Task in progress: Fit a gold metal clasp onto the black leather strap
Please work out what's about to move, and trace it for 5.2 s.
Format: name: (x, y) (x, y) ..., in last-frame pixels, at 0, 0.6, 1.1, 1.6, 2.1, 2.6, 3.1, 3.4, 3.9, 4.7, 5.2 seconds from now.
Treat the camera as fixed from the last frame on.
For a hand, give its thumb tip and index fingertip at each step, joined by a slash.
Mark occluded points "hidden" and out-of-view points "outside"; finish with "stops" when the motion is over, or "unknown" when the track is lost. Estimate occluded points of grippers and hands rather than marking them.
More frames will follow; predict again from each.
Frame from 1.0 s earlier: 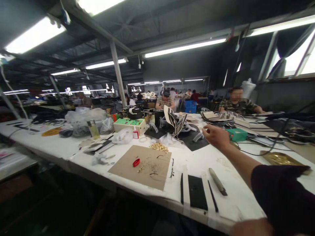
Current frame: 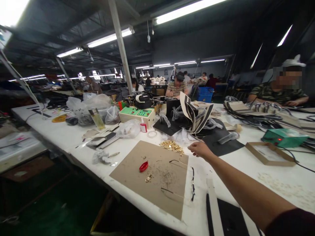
gold metal clasp: hidden (184, 153) (222, 209) outside outside outside outside outside outside (242, 234) (240, 232)
right hand: (189, 147)/(191, 149) (185, 153)/(186, 153) (222, 213)/(223, 213) outside outside outside outside outside outside outside outside/(239, 233)

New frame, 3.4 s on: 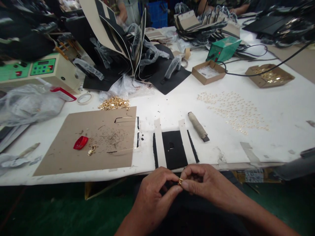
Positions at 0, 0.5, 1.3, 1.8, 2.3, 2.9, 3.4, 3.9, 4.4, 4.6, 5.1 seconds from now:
tape-wrapped hand tool: (198, 127) (198, 127) (198, 127) (198, 127) (198, 127) (198, 127) (198, 127) (211, 131) (188, 157) (179, 159) (176, 158)
gold metal clasp: (180, 182) (175, 179) (173, 156) (171, 156) (172, 155) (172, 155) (172, 155) (172, 158) (172, 158) (172, 158) hidden
left hand: (178, 187)/(179, 185) (173, 184)/(173, 182) (165, 167)/(166, 163) (169, 162)/(171, 157) (170, 158)/(172, 154) (171, 156)/(173, 153) (170, 156)/(172, 155) (173, 160)/(172, 159) stops
right hand: (181, 185)/(183, 189) (175, 182)/(179, 181) (176, 157)/(175, 157) (175, 159)/(171, 157) (174, 157)/(174, 159) (176, 157)/(175, 159) (195, 136)/(197, 127) (208, 134)/(211, 125) (179, 145)/(186, 159) (170, 150)/(176, 164) (167, 151)/(173, 163)

